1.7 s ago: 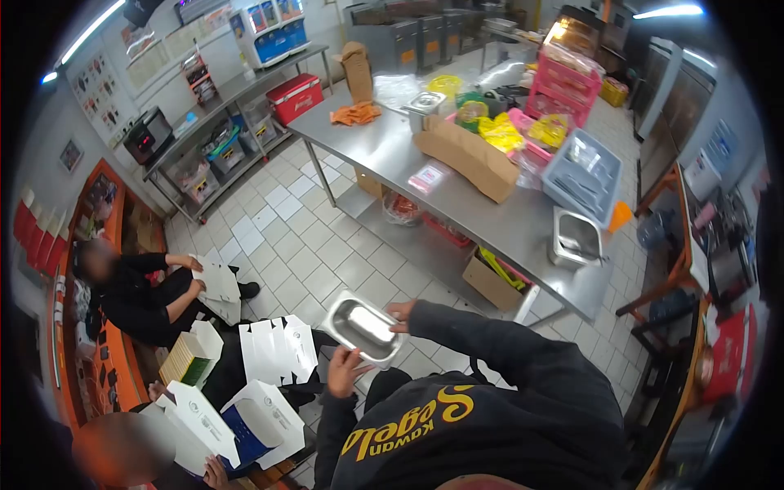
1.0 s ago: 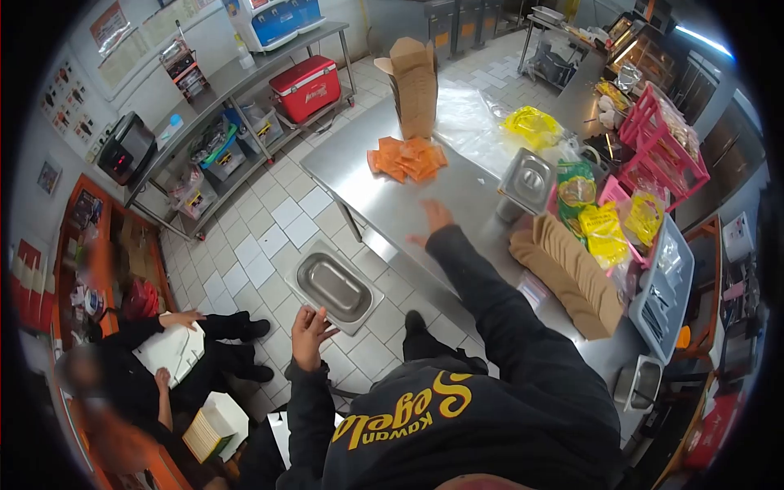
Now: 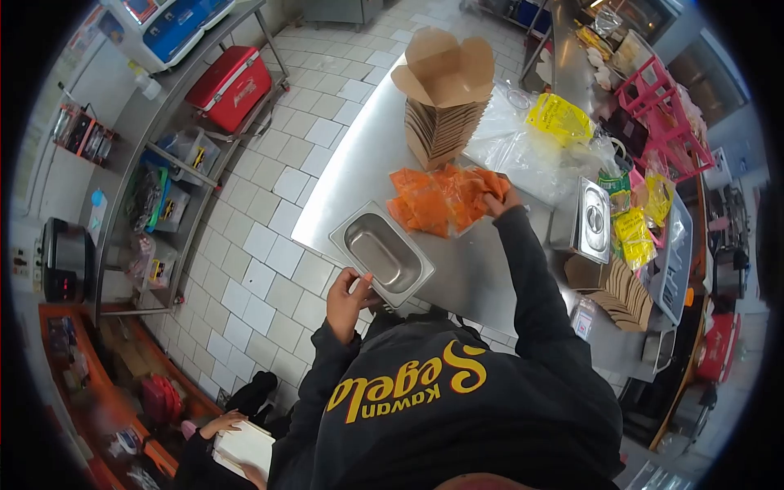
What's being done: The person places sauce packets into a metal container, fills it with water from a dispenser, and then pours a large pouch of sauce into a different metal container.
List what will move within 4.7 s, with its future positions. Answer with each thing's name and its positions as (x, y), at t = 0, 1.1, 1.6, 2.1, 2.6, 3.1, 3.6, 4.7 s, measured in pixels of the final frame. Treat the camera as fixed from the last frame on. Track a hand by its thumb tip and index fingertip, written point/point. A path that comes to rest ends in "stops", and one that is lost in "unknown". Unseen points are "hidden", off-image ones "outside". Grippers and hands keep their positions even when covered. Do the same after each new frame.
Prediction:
small rectangular steel pan: (381, 252) (383, 259) (388, 260) (391, 265) (382, 266) (541, 372) (582, 468) (677, 426)
bunch of orange sauce packets: (479, 190) (381, 265) (385, 268) hidden hidden hidden hidden hidden
bunch of orange sauce packets: (439, 202) (442, 199) (473, 217) (394, 262) (378, 258) (539, 372) (586, 470) (676, 424)
left hand: (369, 276)/(365, 281) (372, 280)/(368, 288) (380, 283)/(375, 290) (388, 288)/(384, 293) (375, 291)/(374, 291) (521, 380)/(519, 375) (573, 470)/(571, 467) (672, 431)/(671, 430)
right hand: (482, 195)/(485, 178) (451, 207)/(456, 188) (486, 219)/(488, 204) (420, 261)/(411, 257) (388, 275)/(384, 253) (531, 412)/(544, 403) (573, 482)/(587, 479) (671, 434)/(678, 429)

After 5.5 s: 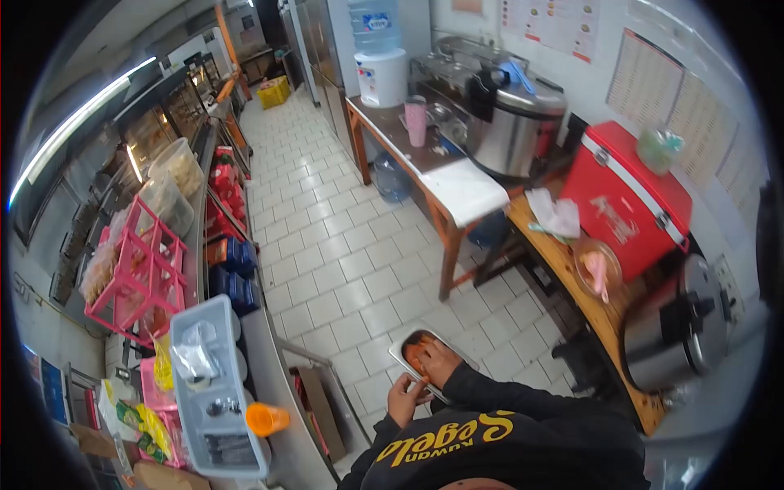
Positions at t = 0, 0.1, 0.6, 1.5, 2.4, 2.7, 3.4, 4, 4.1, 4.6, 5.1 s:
small rectangular steel pan: (425, 358) (413, 328) (301, 240) (347, 110) (367, 99) (363, 91) stops
bunch of orange sauce packets: (418, 354) (407, 326) (299, 234) (348, 108) (366, 97) (362, 89) stops
left hand: (425, 380)/(421, 383) (414, 343)/(411, 348) (307, 240)/(304, 244) (339, 100)/(338, 103) (345, 88)/(350, 90) (348, 85)/(352, 90) (337, 95)/(339, 99) unknown
right hand: (426, 369)/(419, 355) (415, 336)/(409, 323) (309, 229)/(295, 219) (353, 107)/(357, 111) (368, 90)/(370, 99) (352, 80)/(355, 81) (357, 69)/(354, 75) (358, 74)/(358, 79) stops

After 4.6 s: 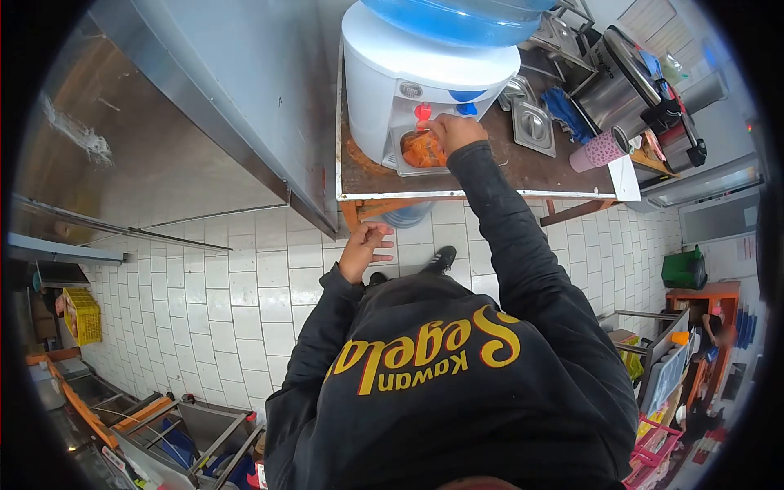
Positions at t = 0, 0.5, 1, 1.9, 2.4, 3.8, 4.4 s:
left hand: (382, 227)/(386, 227) (387, 228)/(393, 230) (401, 185)/(402, 180) (394, 292)/(393, 283) (391, 250)/(395, 247) (398, 173)/(402, 172) (399, 174)/(402, 171)

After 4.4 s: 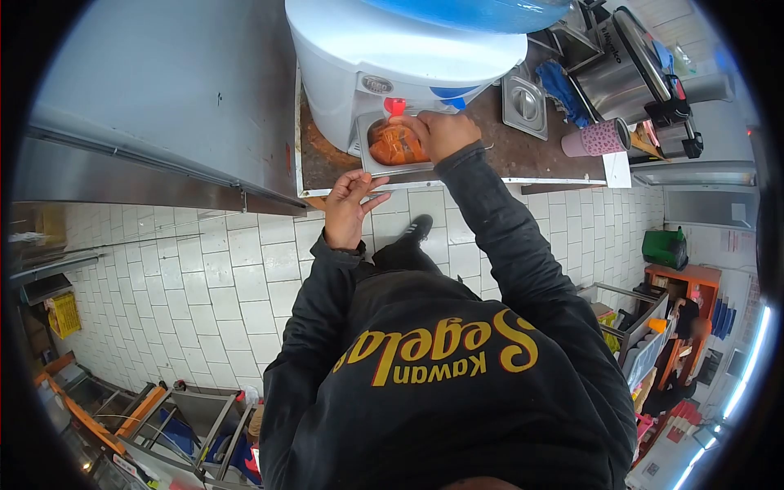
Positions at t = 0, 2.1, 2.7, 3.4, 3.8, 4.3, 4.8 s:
right hand: (399, 121)/(422, 127) (397, 121)/(416, 128) (399, 120)/(418, 132) (401, 117)/(413, 139) stops

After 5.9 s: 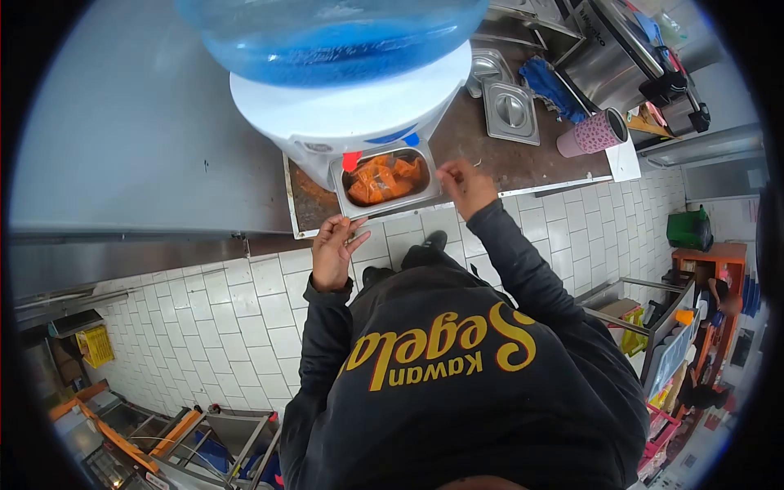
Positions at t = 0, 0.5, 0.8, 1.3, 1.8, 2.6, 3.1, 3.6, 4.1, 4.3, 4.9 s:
small rectangular steel pan: (385, 179) (392, 184) (454, 235) (612, 266) (658, 269) (700, 271) (712, 252) (723, 266) (726, 295) (725, 303) (716, 334)
bunch of orange sauce packets: (383, 180) (392, 186) (455, 235) (617, 265) (662, 269) (703, 270) (714, 252) (725, 266) (727, 295) (727, 303) (717, 335)
left hand: (343, 224)/(346, 219) (349, 223)/(350, 215) (401, 251)/(404, 243) (589, 257)/(587, 252) (649, 252)/(646, 250) (699, 250)/(697, 249) (713, 237)/(711, 235) (725, 251)/(723, 252) (727, 281)/(726, 282) (727, 288)/(726, 289) (720, 324)/(718, 326)
right hand: (437, 176)/(442, 176) (440, 194)/(440, 184) (488, 261)/(489, 252) (611, 301)/(610, 297) (654, 299)/(652, 298) (698, 287)/(695, 289) (710, 265)/(708, 268) (721, 274)/(718, 276) (725, 302)/(723, 304) (724, 309)/(722, 311) (715, 335)/(713, 337)

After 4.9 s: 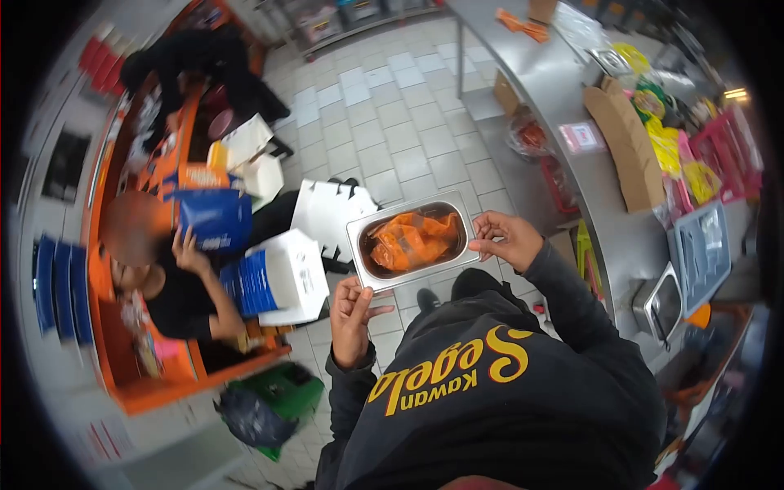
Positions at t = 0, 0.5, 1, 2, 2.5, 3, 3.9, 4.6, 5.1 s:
small rectangular steel pan: (413, 241) (498, 109) (539, 65) (554, 48) stops
bunch of orange sauce packets: (413, 241) (500, 105) (541, 62) (557, 45) (557, 45) (557, 45) (557, 45) (557, 45) hidden
left hand: (368, 293)/(366, 281) (459, 116)/(459, 115) (510, 51)/(510, 53) (518, 35)/(520, 46) (473, 156)/(469, 160) (450, 222)/(451, 222) (451, 272)/(450, 274) (419, 201)/(417, 208) (429, 136)/(430, 138)
right hand: (473, 248)/(477, 239) (538, 124)/(541, 126) (561, 83)/(564, 87) (564, 71)/(558, 78) (569, 219)/(558, 237) (517, 295)/(508, 308) (539, 286)/(539, 286) (492, 184)/(495, 190) (470, 133)/(475, 133)

